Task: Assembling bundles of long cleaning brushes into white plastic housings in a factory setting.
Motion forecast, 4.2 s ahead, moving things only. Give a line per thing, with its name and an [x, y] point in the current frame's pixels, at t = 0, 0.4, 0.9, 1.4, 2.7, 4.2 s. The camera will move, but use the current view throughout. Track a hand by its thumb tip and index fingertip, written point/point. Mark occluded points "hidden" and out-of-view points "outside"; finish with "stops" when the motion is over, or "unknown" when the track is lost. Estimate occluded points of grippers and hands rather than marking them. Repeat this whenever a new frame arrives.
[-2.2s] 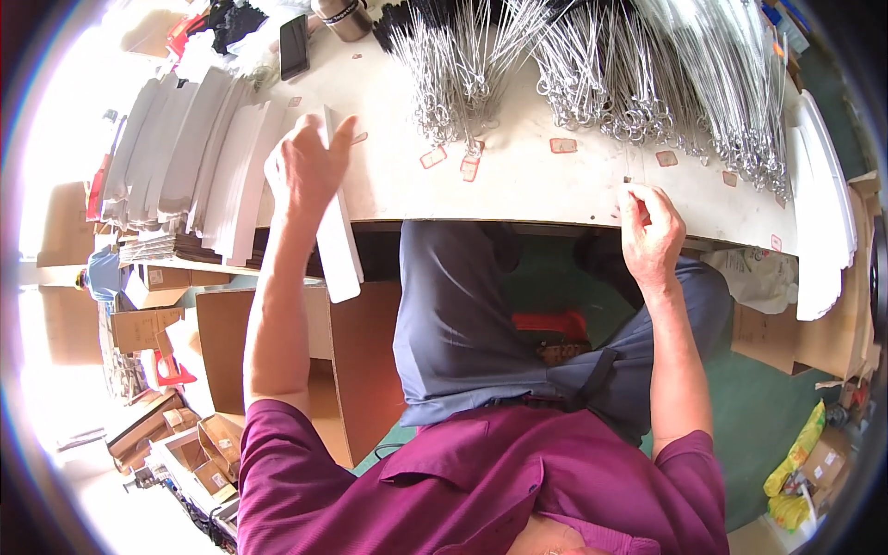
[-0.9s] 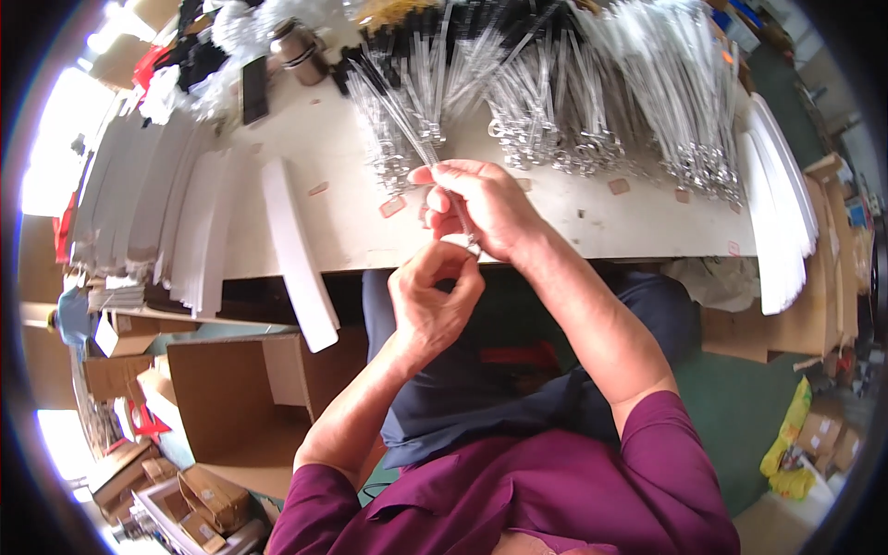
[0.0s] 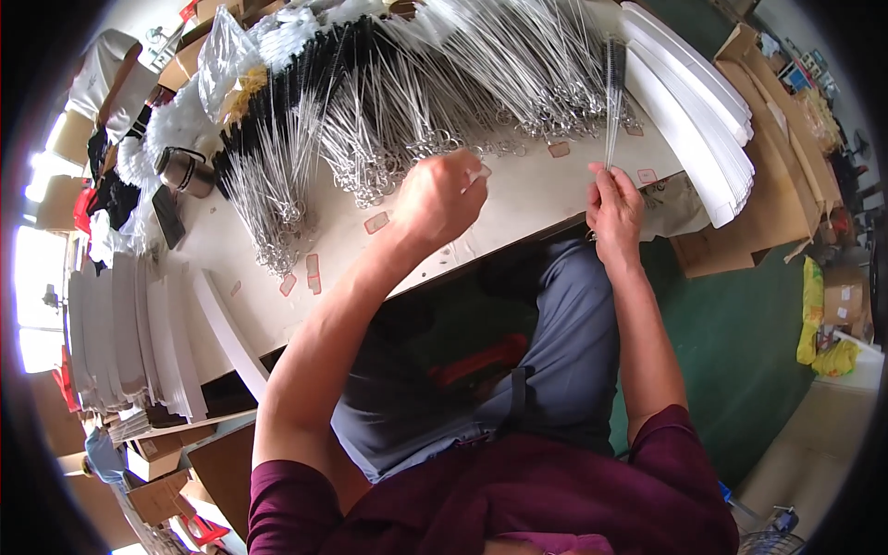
bundle of black-bristled wire brushes: [610, 139] [597, 141] [596, 137] [568, 99] [531, 93] hidden
ring of thin white-bristled brushes: hidden hidden hidden [472, 75] [453, 151] [289, 301]
left hand: [475, 180]/[472, 168] [507, 153]/[501, 153] [509, 167]/[509, 162] [496, 129]/[487, 125] [220, 17]/[272, 17] [175, 210]/[201, 248]
right hand: [602, 169]/[589, 167] [590, 170]/[577, 170] [589, 169]/[576, 172] [562, 137]/[551, 159] [539, 122]/[518, 137] [356, 210]/[355, 230]

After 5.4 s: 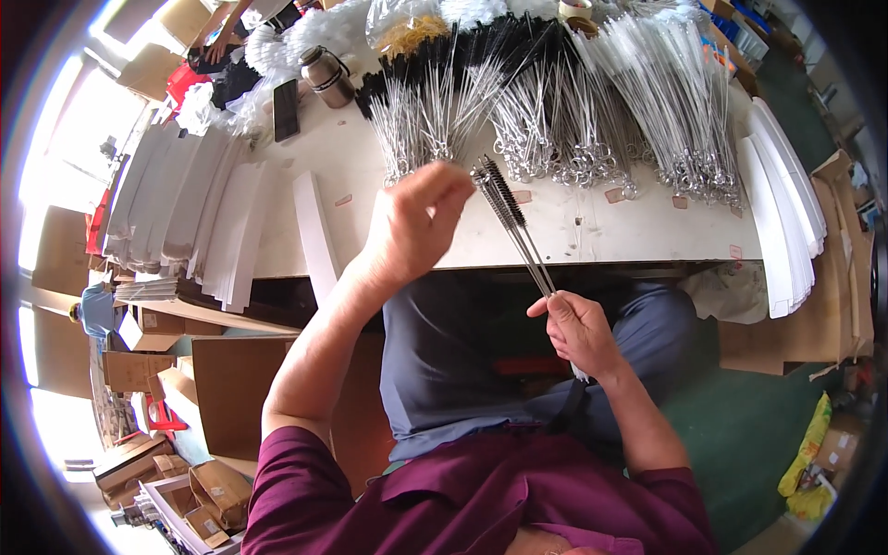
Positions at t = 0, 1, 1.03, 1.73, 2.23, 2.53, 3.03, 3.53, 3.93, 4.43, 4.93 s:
long white cardboard box: [316, 244] [316, 244] [316, 244] [316, 244] [316, 244] [316, 244] [312, 249] [322, 245] [344, 240] [357, 240] [358, 239]
bundle of black-bristled wire brushes: [534, 261] [542, 247] [539, 246] [512, 272] [509, 281] [507, 290] [520, 280] [505, 292] [466, 333] [476, 334] [474, 337]
ring of thin white-bristled brushes: [529, 264] [540, 249] [537, 248] [506, 276] [504, 284] [507, 296] [524, 286] [511, 298] [481, 341] [490, 342] [489, 345]
left hand: [463, 193]/[464, 191] [483, 253]/[483, 252] [458, 251]/[456, 242] [441, 229]/[439, 225] [434, 242]/[434, 239] [430, 261]/[430, 248] [358, 256]/[326, 246] [332, 259]/[343, 262] [336, 244]/[377, 223] [353, 240]/[386, 216] [359, 239]/[389, 218]
right hand: [552, 300]/[533, 316] [557, 277]/[547, 273] [559, 276]/[547, 271] [536, 294]/[530, 292] [534, 298]/[524, 306] [531, 305]/[521, 327] [539, 304]/[539, 317] [526, 311]/[527, 323] [505, 352]/[504, 365] [507, 353]/[508, 368] [508, 356]/[512, 367]

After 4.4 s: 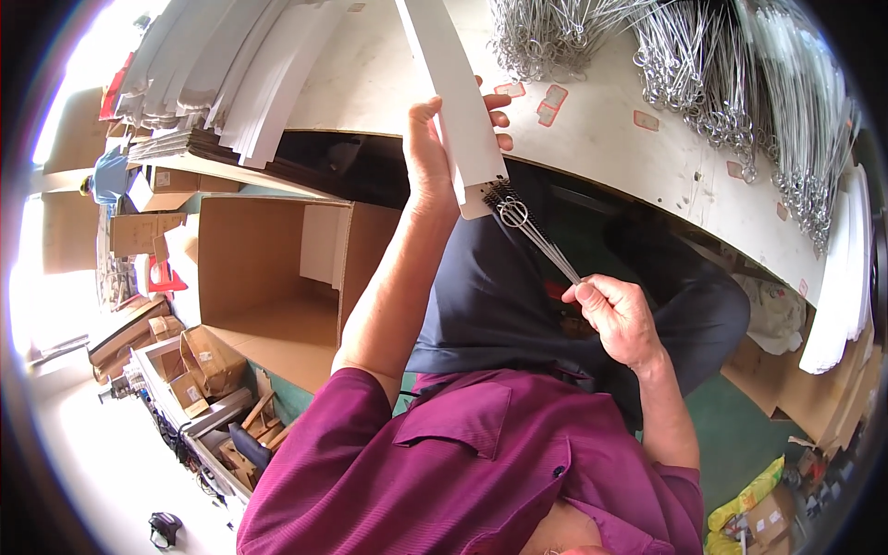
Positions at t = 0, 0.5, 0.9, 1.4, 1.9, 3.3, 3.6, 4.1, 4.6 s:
long white cardboard box: [452, 94] [452, 94] [440, 98] [469, 112] [527, 152] [520, 264] [512, 262] [524, 267] [571, 275]
bundle of black-bristled wire brushes: [548, 251] [545, 253] [555, 249] [573, 242] hidden hidden hidden hidden hidden
ring of thin white-bristled brushes: [561, 265] [559, 268] [567, 263] [578, 250] hidden [616, 250] [610, 252] hidden hidden
left hand: [436, 97]/[481, 81] [444, 97]/[482, 86] [449, 93]/[477, 85] [486, 117]/[522, 127] [562, 262]/[549, 255] [553, 270]/[565, 230] [547, 268]/[561, 225] [560, 280]/[570, 228] [577, 292]/[599, 228]
right hand: [578, 285]/[570, 301] [579, 289]/[574, 302] [585, 289]/[577, 306] [586, 260]/[577, 278] [585, 260]/[603, 227] [643, 237]/[626, 222] [631, 241]/[623, 241] [611, 251]/[607, 242] [627, 265]/[617, 241]

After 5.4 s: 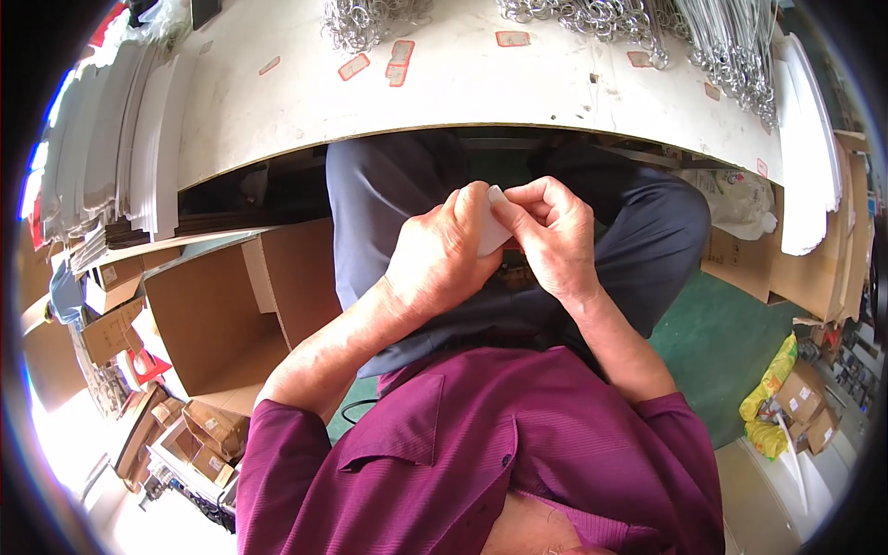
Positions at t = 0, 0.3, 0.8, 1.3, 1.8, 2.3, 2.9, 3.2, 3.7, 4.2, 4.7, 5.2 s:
long white cardboard box: [469, 240] [471, 240] [469, 242] [468, 246] [469, 248] [470, 244] [469, 240] [401, 242] [168, 132] hidden hidden hidden
left hand: [494, 243]/[484, 188] [492, 246]/[484, 198] [496, 251]/[483, 194] [489, 251]/[478, 201] [493, 253]/[479, 205] [498, 253]/[482, 200] [498, 248]/[480, 196] [408, 248]/[402, 226] [185, 120]/[177, 122] [282, 99]/[276, 87] [295, 92]/[289, 86] [299, 92]/[292, 84]
right hand: [496, 202]/[502, 201] [511, 194]/[513, 206] [512, 198]/[512, 203] [508, 208]/[502, 214] [512, 211]/[515, 222] [490, 235]/[501, 190] [489, 227]/[488, 192] [509, 157]/[505, 131] [545, 97]/[542, 95] [716, 134]/[725, 126] [778, 209]/[801, 205] [788, 213]/[809, 213]

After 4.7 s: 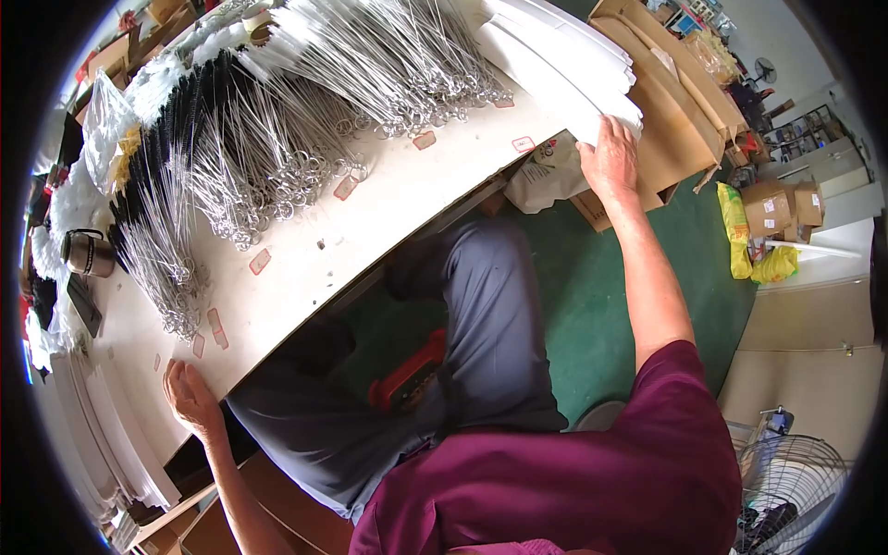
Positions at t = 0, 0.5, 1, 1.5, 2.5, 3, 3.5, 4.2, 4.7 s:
long white cardboard box: [572, 80] [570, 82] [558, 96] [317, 316] [269, 358] [272, 356] [272, 356] [277, 320] [277, 307]
left hand: [185, 367]/[179, 363] [188, 367]/[181, 361] [177, 379]/[173, 372] [325, 353]/[290, 293] [311, 338]/[284, 293] [311, 345]/[290, 302] [317, 340]/[296, 295] [289, 345]/[250, 305] [276, 335]/[244, 308]
right hand: [586, 144]/[602, 117] [596, 136]/[614, 113] [585, 128]/[599, 106] [385, 308]/[346, 272] [338, 303]/[341, 277] [339, 293]/[347, 303] [337, 326]/[300, 287] [325, 303]/[288, 265] [321, 287]/[293, 256]

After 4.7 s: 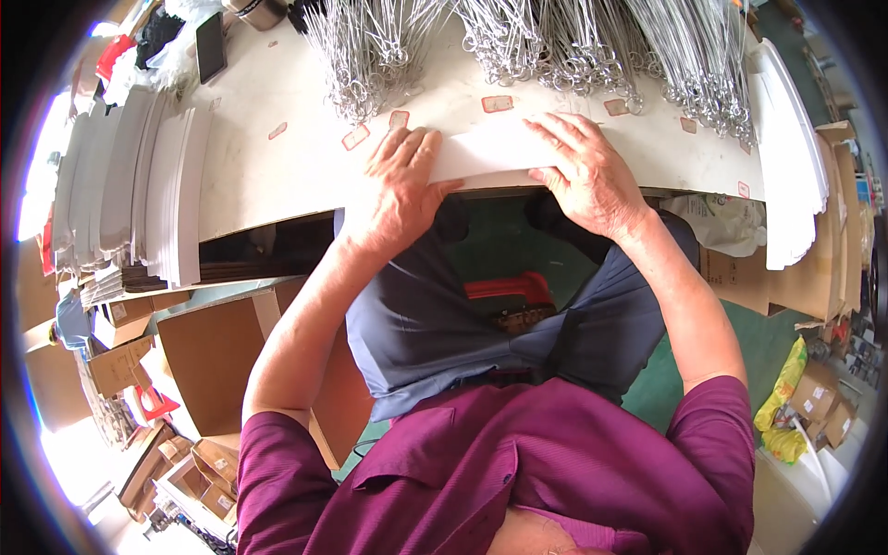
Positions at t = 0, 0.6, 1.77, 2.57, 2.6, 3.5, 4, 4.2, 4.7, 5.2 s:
long white cardboard box: [469, 155] [468, 170] [445, 279] [434, 328] [434, 328] [459, 297] [459, 299] [461, 297] [455, 297] [316, 281]
left hand: [452, 180]/[437, 134] [388, 214]/[357, 155] [487, 289]/[472, 227] [499, 291]/[487, 254] [499, 292]/[487, 255] [491, 298]/[466, 261] [484, 302]/[468, 256] [484, 300]/[466, 254] [480, 296]/[462, 255] [347, 215]/[307, 187]
right hand: [536, 169]/[530, 123] [553, 189]/[571, 125] [506, 258]/[506, 251] [494, 280]/[504, 248] [491, 282]/[501, 253] [496, 255]/[495, 263] [497, 263]/[500, 269] [484, 279]/[486, 252] [474, 287]/[473, 253] [535, 172]/[539, 158]

